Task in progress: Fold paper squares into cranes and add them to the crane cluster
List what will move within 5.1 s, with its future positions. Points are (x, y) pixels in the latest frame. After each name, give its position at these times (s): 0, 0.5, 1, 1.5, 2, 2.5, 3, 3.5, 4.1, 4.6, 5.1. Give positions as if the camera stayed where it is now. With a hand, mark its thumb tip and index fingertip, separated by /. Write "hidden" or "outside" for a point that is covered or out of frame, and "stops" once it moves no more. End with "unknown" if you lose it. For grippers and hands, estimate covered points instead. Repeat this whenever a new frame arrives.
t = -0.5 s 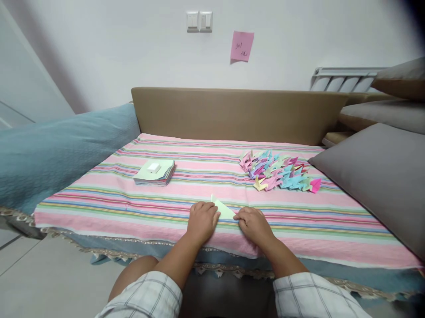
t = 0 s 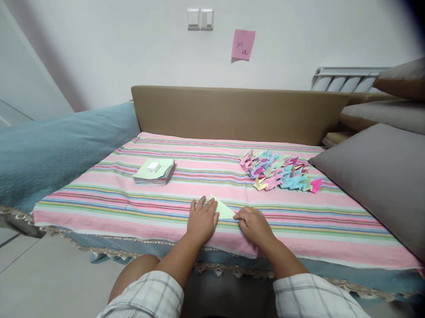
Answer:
light green origami paper: (223, 210) (223, 210) (222, 209) (220, 208) (222, 209) (220, 208) (221, 210) (225, 215) (235, 223) (226, 219) (222, 213)
left hand: (218, 213)/(219, 203) (217, 213)/(218, 204) (217, 213)/(213, 199) (216, 219)/(211, 209) (215, 220)/(213, 217) (216, 222)/(216, 219) (217, 219)/(219, 220) (213, 208)/(219, 212) (226, 220)/(228, 212) (217, 210)/(210, 212) (208, 203)/(201, 193)
right hand: (242, 219)/(232, 219) (242, 219)/(233, 218) (242, 218)/(232, 218) (241, 218)/(233, 216) (235, 217)/(232, 211) (236, 217)/(234, 218) (234, 219)/(232, 214) (236, 212)/(236, 206) (225, 225)/(224, 211) (240, 206)/(242, 208) (241, 204)/(241, 197)

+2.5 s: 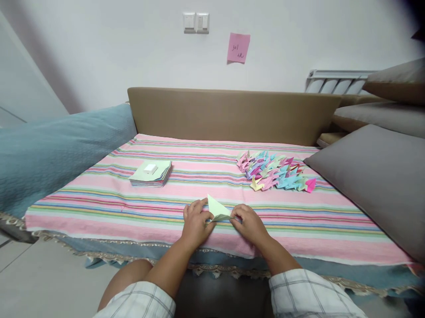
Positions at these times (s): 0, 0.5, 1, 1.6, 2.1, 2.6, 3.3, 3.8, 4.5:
light green origami paper: (217, 209) (218, 211) (222, 216) (232, 224) (223, 220) (219, 214) (218, 212) (218, 200) (219, 203)
left hand: (213, 223)/(213, 221) (214, 220)/(216, 221) (210, 210)/(216, 213) (223, 221)/(225, 213) (213, 211)/(207, 214) (205, 204)/(198, 195) (204, 211)/(203, 206) (196, 207)/(204, 206) (225, 239)/(223, 213)
right hand: (233, 218)/(231, 219) (231, 220)/(229, 215) (233, 213)/(232, 207) (222, 226)/(221, 212) (236, 207)/(239, 209) (238, 205)/(238, 198) (236, 210)/(236, 206) (243, 209)/(235, 209) (241, 216)/(231, 212)

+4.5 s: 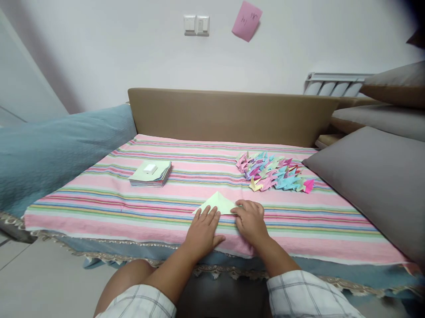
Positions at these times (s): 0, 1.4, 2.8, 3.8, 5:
light green origami paper: (218, 203) (218, 205) (217, 207) (214, 212) (224, 213)
left hand: (224, 239)/(223, 213) (201, 227)/(197, 210) (202, 213)/(201, 215) (204, 206)/(200, 208) (218, 230)/(218, 224)
right hand: (240, 217)/(230, 213) (245, 217)/(237, 218) (238, 213)/(235, 213) (221, 221)/(217, 214) (231, 215)/(227, 216)

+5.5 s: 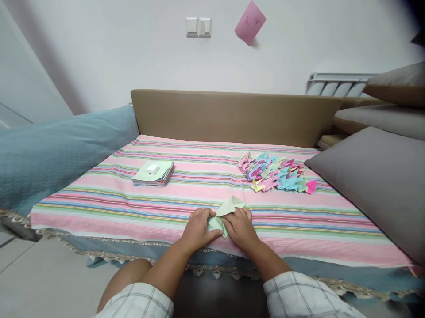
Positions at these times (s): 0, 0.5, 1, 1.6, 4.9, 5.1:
left hand: (220, 233)/(215, 217) (217, 234)/(216, 214) (217, 230)/(216, 212) (213, 227)/(218, 220) (213, 224)/(218, 218) (212, 215)/(217, 211)
right hand: (225, 219)/(221, 217) (224, 222)/(220, 219) (225, 222)/(222, 220) (226, 223)/(222, 221) (285, 252)/(286, 255) (262, 217)/(261, 209)

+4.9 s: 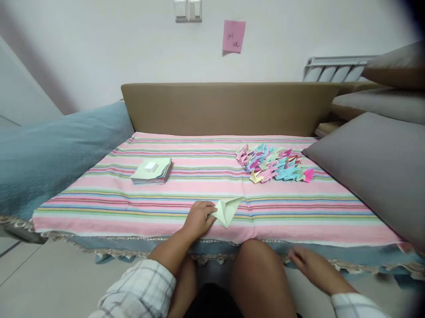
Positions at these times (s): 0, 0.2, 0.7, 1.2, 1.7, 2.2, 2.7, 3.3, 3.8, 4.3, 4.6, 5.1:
light green origami paper: (226, 210) (226, 204) (225, 205) (224, 205) (223, 200) (223, 200) (221, 198) (219, 198) stops
left hand: (214, 217)/(218, 211) (212, 208)/(217, 204) (214, 207)/(217, 204) (217, 203)/(215, 199) (211, 195)/(213, 189) (218, 202)/(215, 189) (211, 196)/(211, 182) (209, 199)/(210, 185) (211, 199)/(211, 186) (211, 202)/(213, 187) (211, 203)/(214, 187) (212, 208)/(220, 198)
right hand: (284, 238)/(284, 241) (261, 207)/(260, 200) (232, 196)/(230, 193) (234, 198)/(229, 196) (230, 189)/(227, 188) (233, 191)/(229, 191) (231, 192)/(226, 192) (228, 192)/(220, 189) (226, 196)/(219, 194) (224, 198)/(223, 201) (224, 199)/(223, 202) (224, 200)/(221, 198)

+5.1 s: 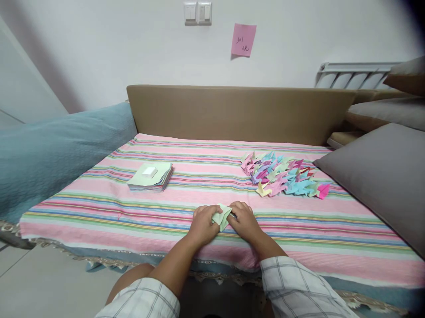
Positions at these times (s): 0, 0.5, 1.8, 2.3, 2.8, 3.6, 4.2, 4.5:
light green origami paper: (222, 216) (222, 218) (223, 217) (219, 218) (220, 217) (214, 215) (210, 213) (207, 213)
left hand: (214, 224)/(223, 212) (213, 229)/(225, 217) (214, 231)/(226, 222) (212, 230)/(212, 231) (216, 227)/(213, 214) (211, 208)/(202, 194) (202, 210)/(200, 200) (198, 210)/(199, 200)

